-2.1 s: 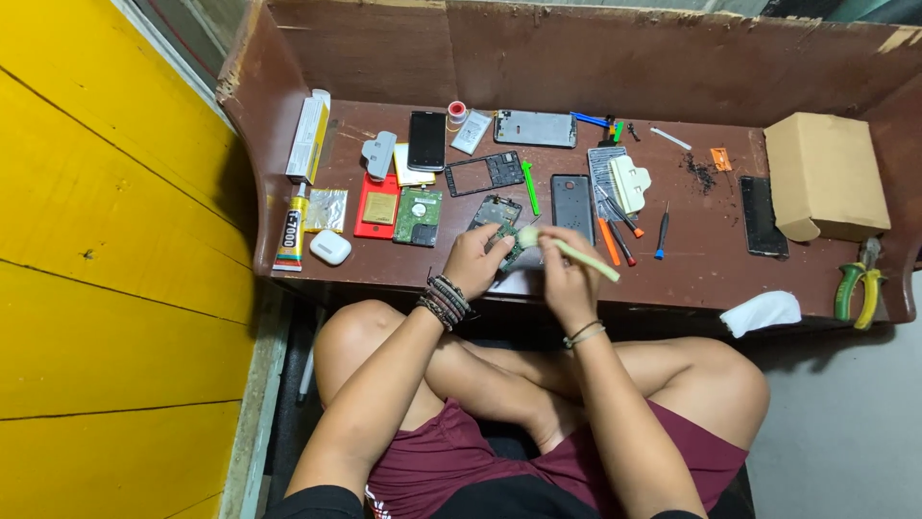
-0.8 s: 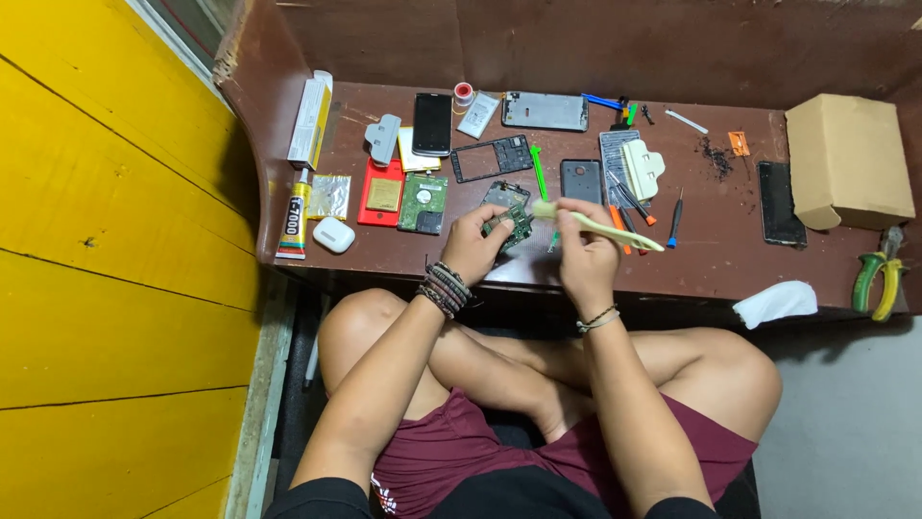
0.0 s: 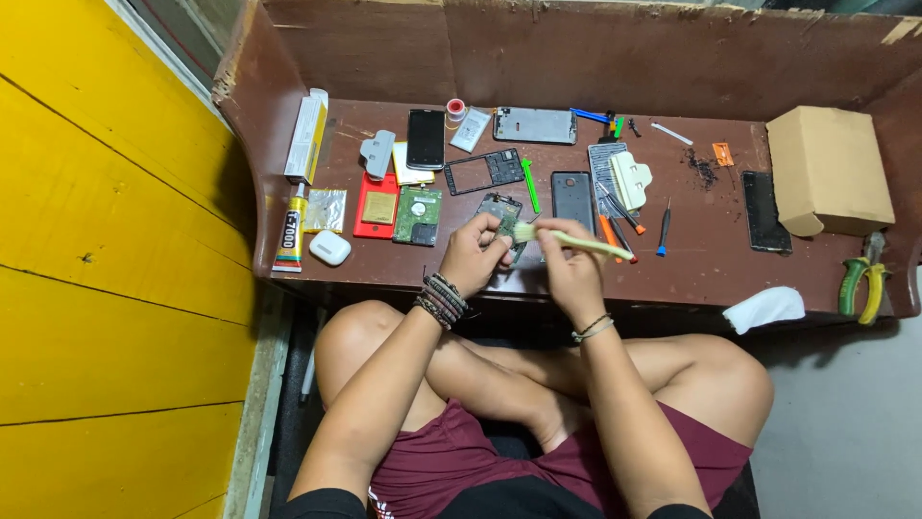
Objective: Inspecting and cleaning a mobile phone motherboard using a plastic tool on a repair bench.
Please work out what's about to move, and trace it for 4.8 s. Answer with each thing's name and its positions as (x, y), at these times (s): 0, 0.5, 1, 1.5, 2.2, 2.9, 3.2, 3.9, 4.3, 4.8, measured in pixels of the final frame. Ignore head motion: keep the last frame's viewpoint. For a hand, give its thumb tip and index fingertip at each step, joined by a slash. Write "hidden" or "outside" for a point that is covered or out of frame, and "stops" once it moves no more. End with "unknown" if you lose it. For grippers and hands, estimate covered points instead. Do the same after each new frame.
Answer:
pale green cleaning brush: (572, 241) (611, 240) (568, 249) (562, 248) (558, 246) (594, 234) (584, 230) (577, 232) (562, 250) (575, 243)
green phone motherboard: (507, 238) (509, 226) (503, 228) (496, 231) (496, 220) (498, 215) (499, 221) (506, 233) stops
left hand: (506, 238)/(509, 235) (505, 237)/(507, 215) (505, 236)/(504, 224) (499, 229)/(496, 225) (490, 226)/(493, 208) (490, 221)/(488, 204) (492, 229)/(489, 215) (499, 226)/(501, 220) (495, 224)/(494, 220) (488, 220)/(487, 216)
right hand: (540, 233)/(534, 227) (577, 228)/(573, 218) (529, 240)/(528, 233) (527, 239)/(525, 232) (524, 236)/(521, 228) (560, 220)/(559, 210) (555, 216)/(552, 208) (541, 222)/(538, 215) (526, 240)/(520, 236) (547, 230)/(544, 223)

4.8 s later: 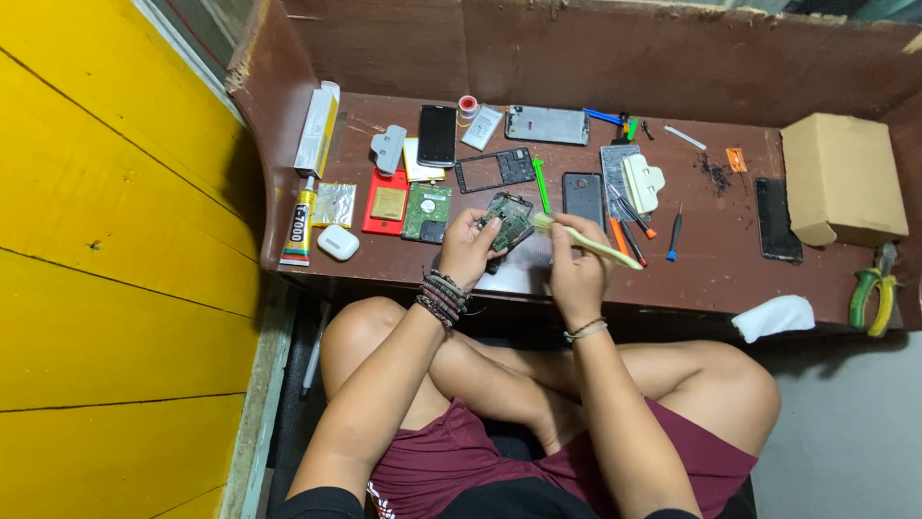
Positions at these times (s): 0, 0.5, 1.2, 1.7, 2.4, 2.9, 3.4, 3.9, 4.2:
pale green cleaning brush: (586, 242) (534, 281) (529, 283) (623, 263) (636, 243) stops
left hand: (496, 218)/(494, 214) (488, 214)/(486, 209) (480, 213)/(483, 210) (490, 216)/(490, 207) (510, 237)/(506, 220) (510, 238)/(506, 220) (506, 241)/(504, 222) (509, 241)/(518, 227) (509, 240)/(519, 228)
right hand: (557, 229)/(554, 222) (515, 254)/(500, 246) (506, 266)/(495, 258) (597, 257)/(607, 250) (631, 254)/(649, 241) (631, 252)/(648, 241) (525, 232)/(528, 225) (522, 234)/(526, 232) (520, 234)/(527, 234)

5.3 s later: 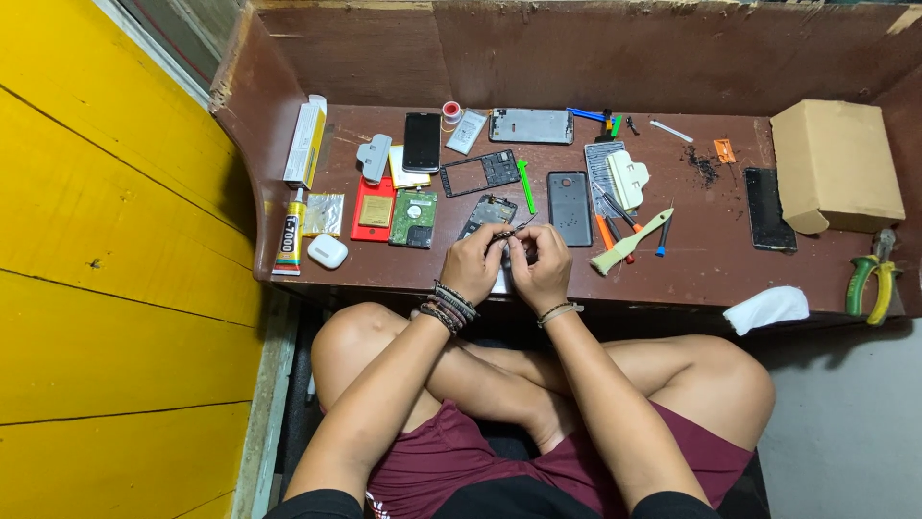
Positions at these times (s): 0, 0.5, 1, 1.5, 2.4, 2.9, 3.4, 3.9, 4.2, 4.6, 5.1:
green phone motherboard: (507, 238) (508, 238) (508, 240) (508, 239) (507, 239) (509, 239) (504, 238) (516, 253) stops
left hand: (499, 242)/(510, 232) (500, 241)/(511, 230) (501, 244)/(513, 234) (501, 243)/(511, 234) (499, 245)/(507, 234) (499, 246)/(508, 236) (499, 240)/(506, 232) (512, 251)/(517, 242) stops
right hand: (510, 237)/(517, 239) (511, 239)/(518, 239) (516, 242)/(520, 240) (516, 241)/(520, 238) (510, 242)/(516, 238) (512, 241)/(519, 239) (521, 244)/(522, 246) (565, 257)/(562, 259) (556, 261)/(556, 262) (559, 260)/(558, 262) (569, 260)/(567, 261)

